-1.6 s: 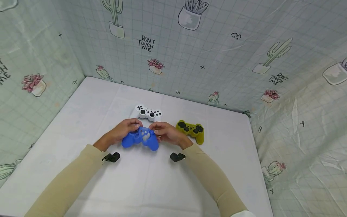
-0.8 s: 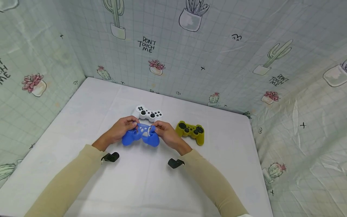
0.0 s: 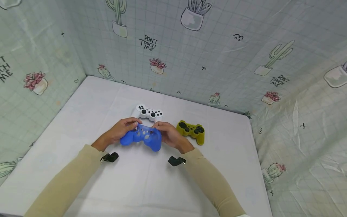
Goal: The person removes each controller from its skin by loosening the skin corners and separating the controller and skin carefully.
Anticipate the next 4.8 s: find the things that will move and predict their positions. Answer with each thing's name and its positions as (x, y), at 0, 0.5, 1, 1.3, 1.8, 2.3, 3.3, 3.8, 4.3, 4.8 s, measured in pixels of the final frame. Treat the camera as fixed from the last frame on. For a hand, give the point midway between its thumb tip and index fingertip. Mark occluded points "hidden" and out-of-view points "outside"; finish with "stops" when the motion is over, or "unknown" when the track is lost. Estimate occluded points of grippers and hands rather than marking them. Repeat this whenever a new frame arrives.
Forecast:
left hand: (138, 124) (136, 121) (135, 121) (132, 129) (129, 127) (125, 128) (125, 126) (130, 121) (141, 119) (152, 121)
right hand: (153, 128) (154, 127) (159, 126) (163, 125) (159, 132) (155, 135) (156, 133) (156, 127) unknown

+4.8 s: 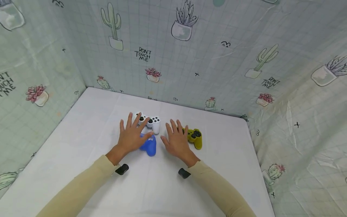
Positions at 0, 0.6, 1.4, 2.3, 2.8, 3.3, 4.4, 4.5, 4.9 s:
left hand: (149, 126) (161, 127) (175, 130) (181, 129) (179, 132) (179, 132) (177, 131) stops

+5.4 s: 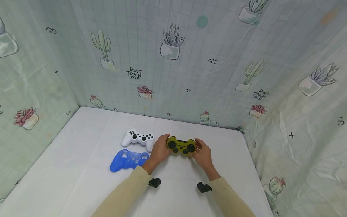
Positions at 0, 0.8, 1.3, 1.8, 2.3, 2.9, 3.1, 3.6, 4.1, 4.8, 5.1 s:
black controller in yellow skin: (181, 145) (182, 147) (181, 150) stops
left hand: (169, 143) (169, 145) (169, 148) (173, 153) stops
right hand: (191, 147) (189, 150) (190, 153) (186, 156) (186, 154) stops

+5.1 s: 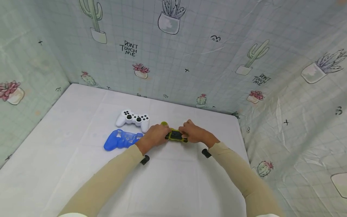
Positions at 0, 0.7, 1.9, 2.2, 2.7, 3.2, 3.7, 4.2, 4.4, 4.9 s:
right hand: (182, 137) (183, 135) (191, 141) (192, 135) (190, 134) (189, 135) (188, 135) (190, 137) (189, 134) (185, 137)

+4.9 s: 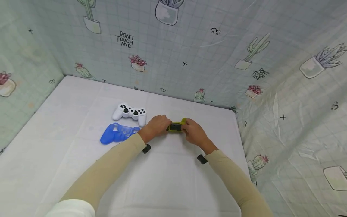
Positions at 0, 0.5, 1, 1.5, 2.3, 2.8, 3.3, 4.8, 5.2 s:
right hand: (182, 132) (184, 130) (186, 130) (193, 132) (191, 129) (188, 124) (180, 128) (179, 130) (178, 130)

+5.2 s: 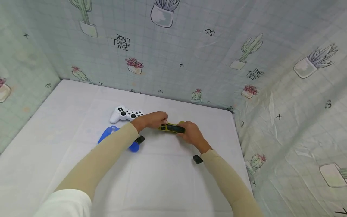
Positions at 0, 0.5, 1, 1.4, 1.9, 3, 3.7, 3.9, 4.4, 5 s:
left hand: (165, 124) (160, 126) (161, 126) (165, 130) (162, 124) (158, 123) (154, 126) (153, 125) (156, 123) (161, 125)

